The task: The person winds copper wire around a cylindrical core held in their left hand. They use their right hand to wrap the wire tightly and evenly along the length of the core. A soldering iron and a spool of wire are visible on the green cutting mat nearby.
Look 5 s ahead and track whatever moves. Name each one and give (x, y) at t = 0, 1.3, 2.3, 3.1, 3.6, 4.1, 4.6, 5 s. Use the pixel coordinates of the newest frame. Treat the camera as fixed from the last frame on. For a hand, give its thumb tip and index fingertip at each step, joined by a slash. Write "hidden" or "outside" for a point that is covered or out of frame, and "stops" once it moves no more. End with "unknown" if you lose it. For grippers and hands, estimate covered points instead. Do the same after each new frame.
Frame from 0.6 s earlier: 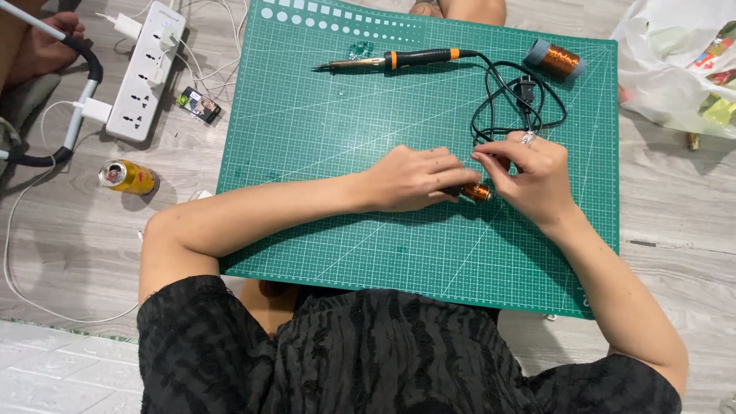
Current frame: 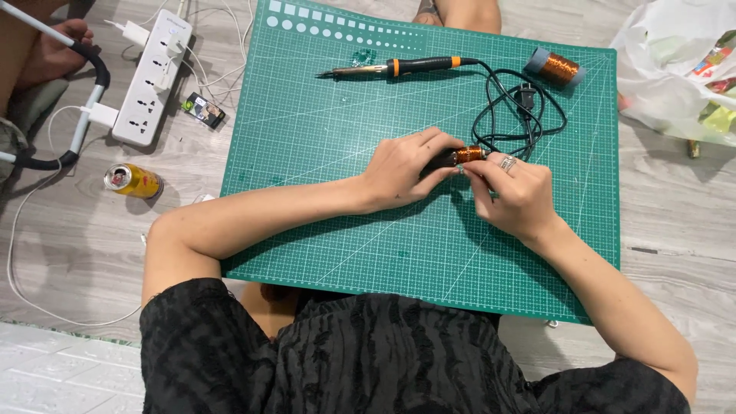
dark cylindrical core with copper coil: (459, 156) (456, 170) (458, 151) (463, 181) (460, 160) (456, 153) stops
small tangled bundle of copper wire: hidden hidden hidden (542, 140) (538, 154) (530, 157) (523, 159) (523, 159)
left hand: (458, 170)/(460, 147) (458, 178)/(465, 150) (460, 162)/(465, 136) (457, 190)/(465, 168) (456, 169)/(462, 150) (455, 161)/(456, 145) (456, 156)/(457, 137) (454, 156)/(455, 137)
right hand: (472, 162)/(470, 167) (478, 162)/(473, 165) (478, 168)/(470, 164) (484, 152)/(486, 162) (476, 164)/(473, 166) (466, 167)/(466, 160) (441, 358)/(401, 344) outside

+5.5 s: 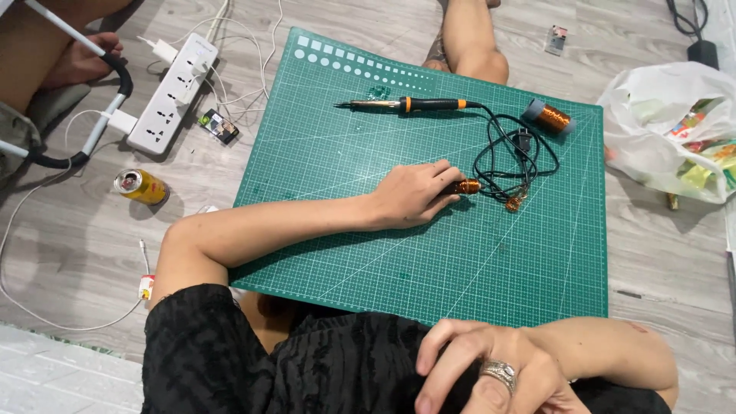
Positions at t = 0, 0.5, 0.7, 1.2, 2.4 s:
dark cylindrical core with copper coil: (458, 187) (456, 185) (457, 181) (453, 175) (448, 168)
left hand: (456, 194)/(457, 179) (457, 196)/(455, 178) (458, 192)/(458, 172) (456, 186)/(456, 166) (450, 177)/(454, 162)
right hand: (536, 410)/outside (479, 221)/(506, 235) (511, 177)/(525, 211) (482, 182)/(477, 179) (488, 208)/(462, 190)

